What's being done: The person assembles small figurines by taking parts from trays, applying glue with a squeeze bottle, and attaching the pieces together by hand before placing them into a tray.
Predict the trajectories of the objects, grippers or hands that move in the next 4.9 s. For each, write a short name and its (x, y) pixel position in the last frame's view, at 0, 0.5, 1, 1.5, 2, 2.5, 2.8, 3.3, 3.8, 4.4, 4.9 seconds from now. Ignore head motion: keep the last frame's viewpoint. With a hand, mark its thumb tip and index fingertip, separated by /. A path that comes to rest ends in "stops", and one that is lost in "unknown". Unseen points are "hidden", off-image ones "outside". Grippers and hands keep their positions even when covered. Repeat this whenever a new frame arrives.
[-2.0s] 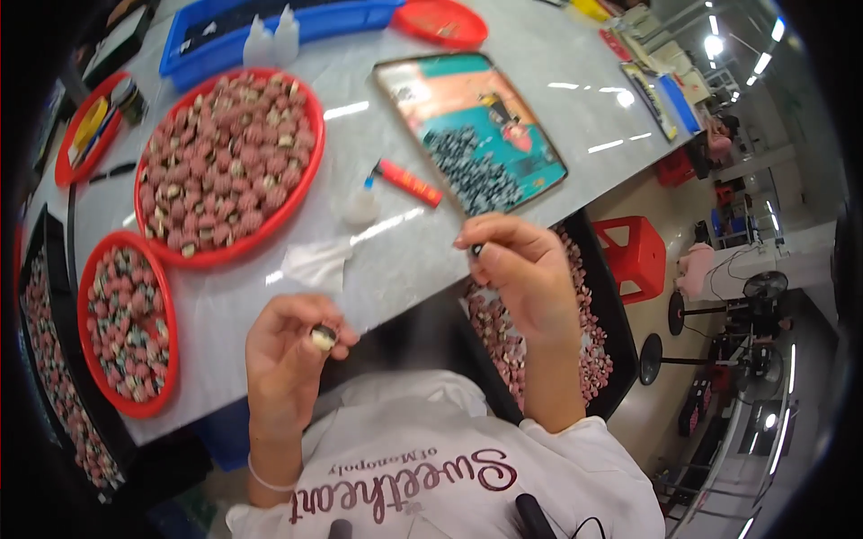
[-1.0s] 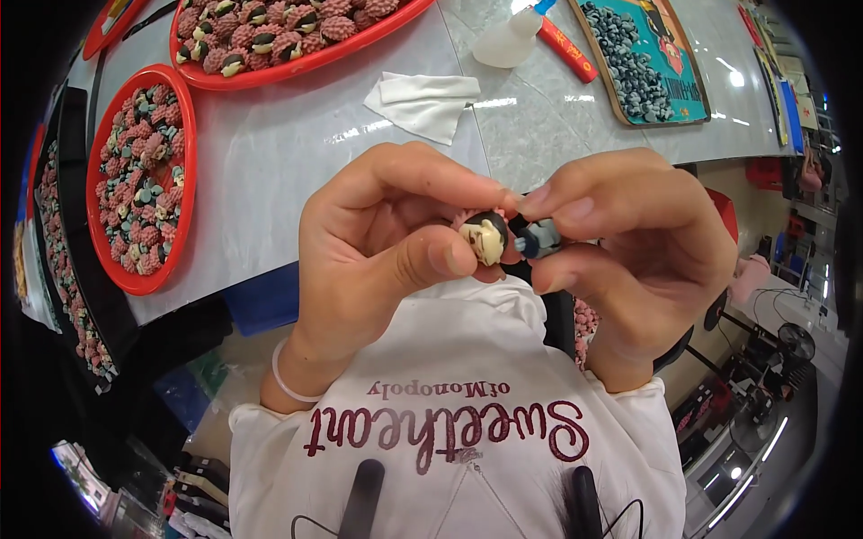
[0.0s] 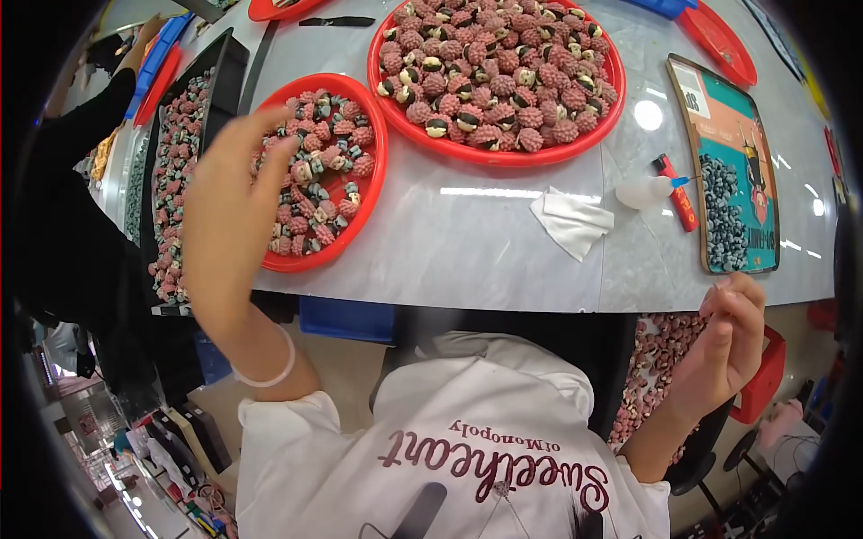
translucent glue bottle with blue tip: (643, 191) (643, 191) (702, 253) (705, 264) (695, 301) (737, 245) (648, 190) stops
pink-haired figurine head: hidden hidden (577, 250) (593, 258) (595, 261) (599, 261) (584, 262) (586, 261) (588, 262) (601, 282) (619, 318)
blue-gray figurine body: hidden hidden hidden hidden hidden hidden hidden hidden (742, 222) (718, 300) (656, 330)
left hand: (299, 138)/(297, 111) (501, 33)/(501, 33) (576, 253)/(584, 225) (593, 261)/(595, 229) (598, 275)/(597, 240) (600, 263)/(594, 235) (578, 268)/(578, 241) (584, 263)/(583, 242) (585, 267)/(587, 241) (593, 285)/(605, 254) (625, 333)/(615, 281)
right hand: (724, 332)/(721, 292) (724, 262)/(735, 238) (706, 276)/(700, 226) (740, 281)/(721, 236) (703, 338)/(740, 277) (729, 275)/(741, 237) (640, 212)/(669, 175) (733, 237)/(736, 223) (736, 223)/(736, 211) (728, 318)/(720, 275) (651, 347)/(672, 315)

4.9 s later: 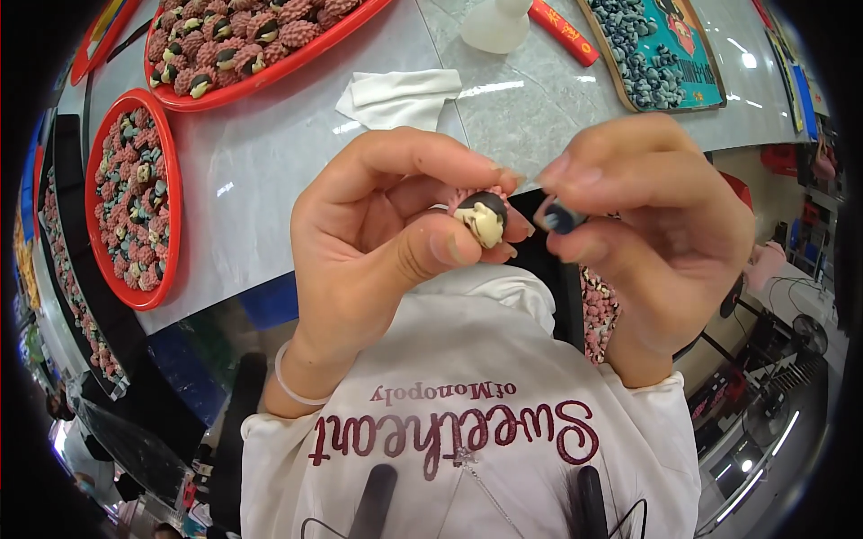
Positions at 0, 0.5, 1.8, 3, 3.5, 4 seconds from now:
translucent glue bottle with blue tip: (496, 24) (496, 24) (496, 24) (664, 151) (641, 262) (634, 244)
blue-gray figurine body: (561, 217) (515, 234) hidden hidden hidden hidden
pink-haired figurine head: hidden hidden hidden (420, 195) (435, 215) (417, 199)
left hand: (481, 246)/(467, 158) (485, 308)/(471, 200) outside (401, 216)/(427, 145) (433, 247)/(436, 159) (409, 221)/(418, 152)
right hand: (561, 248)/(584, 182) (516, 255)/(570, 224) (537, 55)/outside (760, 185)/(690, 86) (690, 317)/(707, 165) (664, 332)/(736, 164)

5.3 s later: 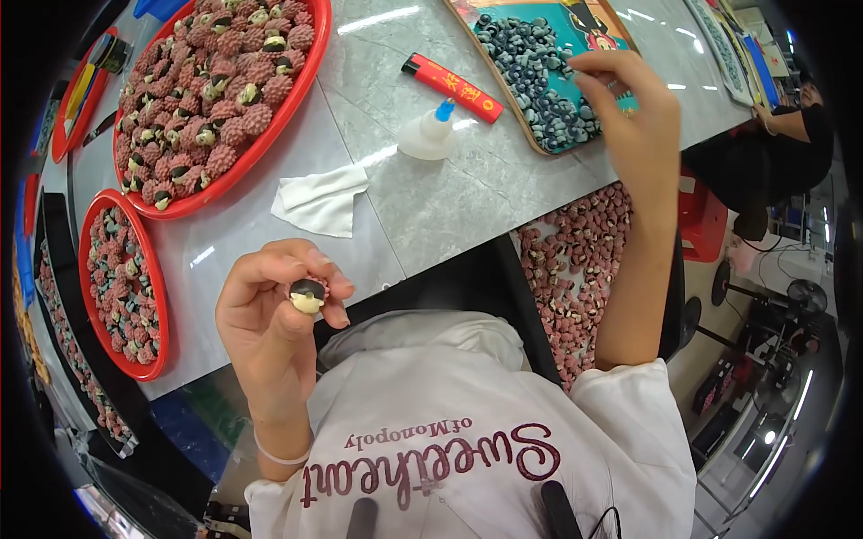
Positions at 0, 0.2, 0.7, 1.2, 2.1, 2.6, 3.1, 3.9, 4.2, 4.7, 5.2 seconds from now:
translucent glue bottle with blue tip: (427, 135) (427, 135) (427, 135) (427, 135) (427, 135) (427, 135) (459, 140) (567, 245) (594, 313) (530, 294) (461, 110)
pink-haired figurine head: (307, 295) (317, 292) (375, 312) (387, 333) hidden hidden hidden hidden hidden hidden hidden
blue-gray figurine body: hidden (599, 129) (467, 275) (416, 329) hidden hidden hidden hidden hidden hidden hidden
pink-haired figurine head: hidden hidden hidden hidden hidden hidden hidden (375, 293) (385, 283) (369, 270) (356, 282)
left hand: (289, 317)/(298, 261) (295, 311)/(306, 259) (366, 336)/(367, 257) (374, 380)/(369, 296) (103, 301)/(90, 278) (171, 141)/(183, 120) (149, 120)/(154, 94) (354, 315)/(380, 233) (376, 309)/(387, 233) (354, 287)/(362, 230) (340, 299)/(347, 251)
right hand: (588, 84)/(586, 66) (614, 140)/(600, 110) (483, 296)/(461, 216) (428, 336)/(439, 324) (487, 332)/(495, 197) (576, 171)/(573, 137) (442, 158)/(443, 109) (687, 316)/(616, 165) (634, 346)/(650, 212) (569, 365)/(615, 220) (455, 129)/(505, 88)

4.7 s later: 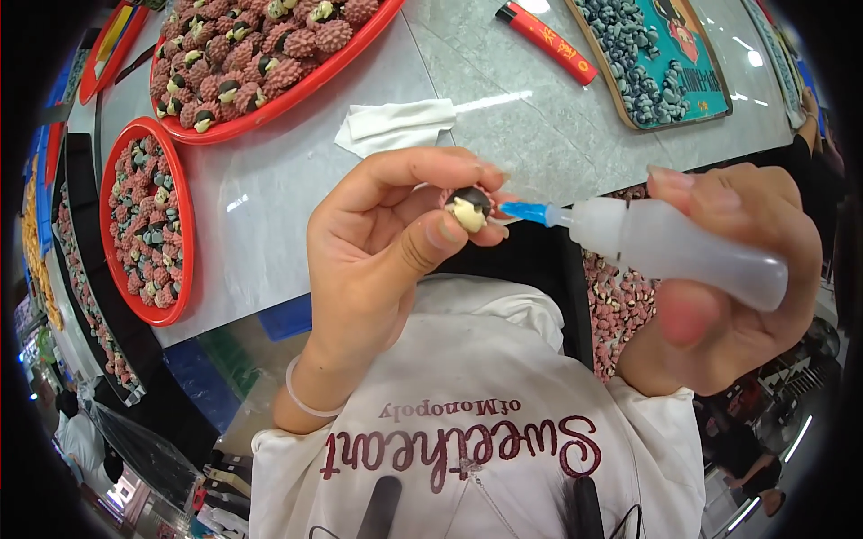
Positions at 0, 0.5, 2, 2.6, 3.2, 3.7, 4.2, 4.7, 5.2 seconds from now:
translucent glue bottle with blue tip: (681, 249) (583, 64) (536, 73) stops
pink-haired figurine head: (469, 209) (448, 222) (518, 254) (518, 261) (172, 195) (306, 217) (464, 249) (143, 206) hidden
blue-gray figurine body: hidden hidden (618, 228) (546, 262) (182, 209) (420, 280) (458, 276) (158, 217) hidden
left hand: (455, 224)/(461, 164) (433, 236)/(437, 187) (513, 269)/(508, 201) (517, 296)/(497, 220) (214, 223)/(192, 149) (409, 263)/(404, 184) (474, 297)/(442, 212) (181, 228)/(147, 193) (165, 208)/(145, 187)
right hand: (681, 338)/(738, 196) (554, 83)/(611, 53) (651, 259)/(631, 190) (530, 282)/(578, 259) (530, 307)/(532, 182) (435, 252)/(459, 160) (494, 234)/(472, 154) (533, 217)/(524, 157) (530, 203)/(535, 178)

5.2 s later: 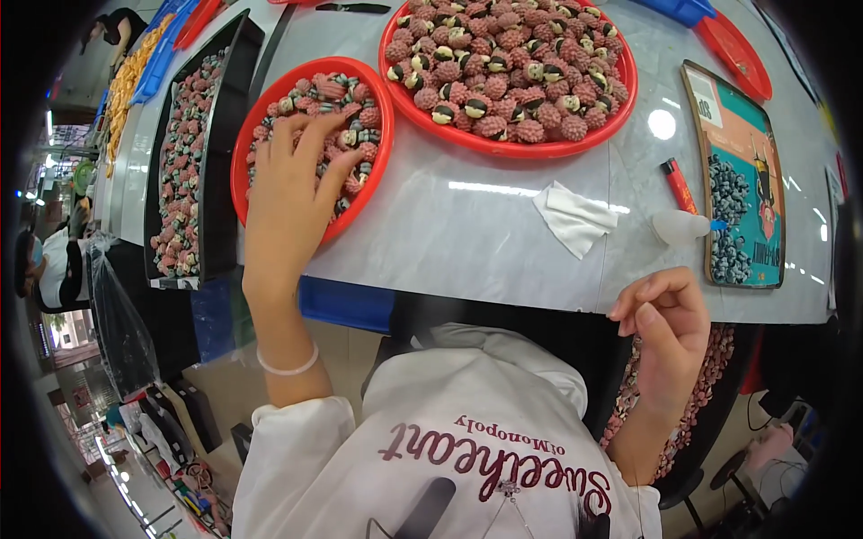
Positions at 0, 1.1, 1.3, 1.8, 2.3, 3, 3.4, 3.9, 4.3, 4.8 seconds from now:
translucent glue bottle with blue tip: (680, 226) (651, 238) (691, 280) (727, 354) (705, 379) (698, 374) (708, 277) (655, 223) stops
pink-haired figurine head: hidden (559, 202) (564, 271) (611, 305) (611, 316) (605, 311) (604, 312) (591, 294) (593, 301) (647, 338)
blue-gray figurine body: hidden hidden hidden hidden hidden hidden hidden hidden (752, 272) (695, 350)
left hand: (348, 154)/(332, 123) (550, 213)/(547, 176) (568, 300)/(564, 252) (606, 312)/(616, 264) (607, 325)/(618, 281) (597, 320)/(607, 285) (596, 316)/(604, 288) (586, 296)/(583, 270) (588, 301)/(589, 275) (648, 341)/(644, 295)
right hand: (644, 305)/(649, 291) (655, 248)/(662, 213) (686, 296)/(682, 248) (749, 387)/(749, 312) (702, 417)/(754, 344) (674, 425)/(737, 356) (698, 290)/(730, 269) (744, 244)/(751, 229) (762, 279)/(755, 256) (707, 364)/(710, 322)

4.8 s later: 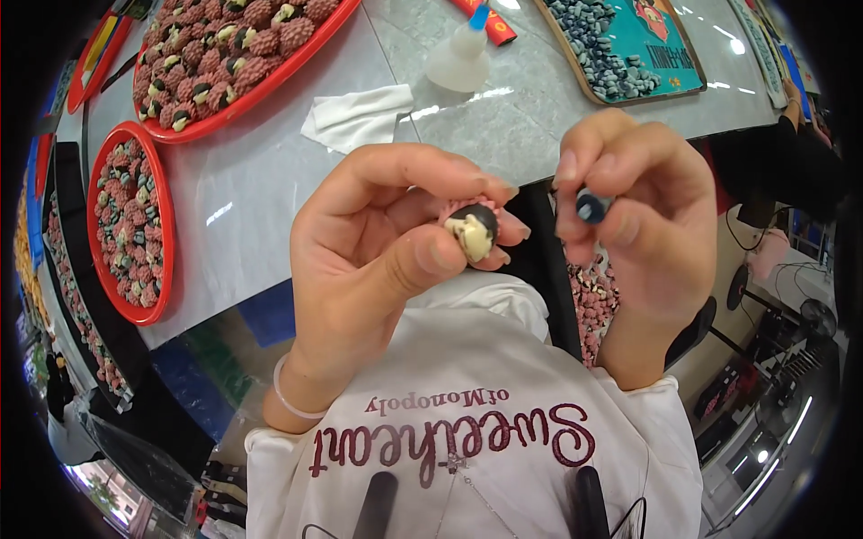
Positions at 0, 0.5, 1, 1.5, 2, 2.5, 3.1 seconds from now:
translucent glue bottle with blue tip: (458, 59) (458, 59) (458, 59) (458, 59) (458, 59) (458, 59) (426, 66)
pink-haired figurine head: (472, 229) (475, 256) (421, 231) hidden hidden hidden hidden
blue-gray figurine body: (591, 206) (520, 252) (440, 236) hidden hidden hidden hidden
left hand: (449, 243)/(453, 164) (465, 323)/(452, 209) (458, 287)/(425, 192) (113, 235)/(104, 208) (191, 61)/(183, 47) (182, 62)/(182, 42) (176, 61)/(182, 46)
right hand: (625, 222)/(600, 151) (509, 296)/(558, 250) (443, 309)/(461, 232) (560, 213)/(555, 154) (597, 168)/(592, 147) (556, 84)/(552, 50) (499, 85)/(499, 46)

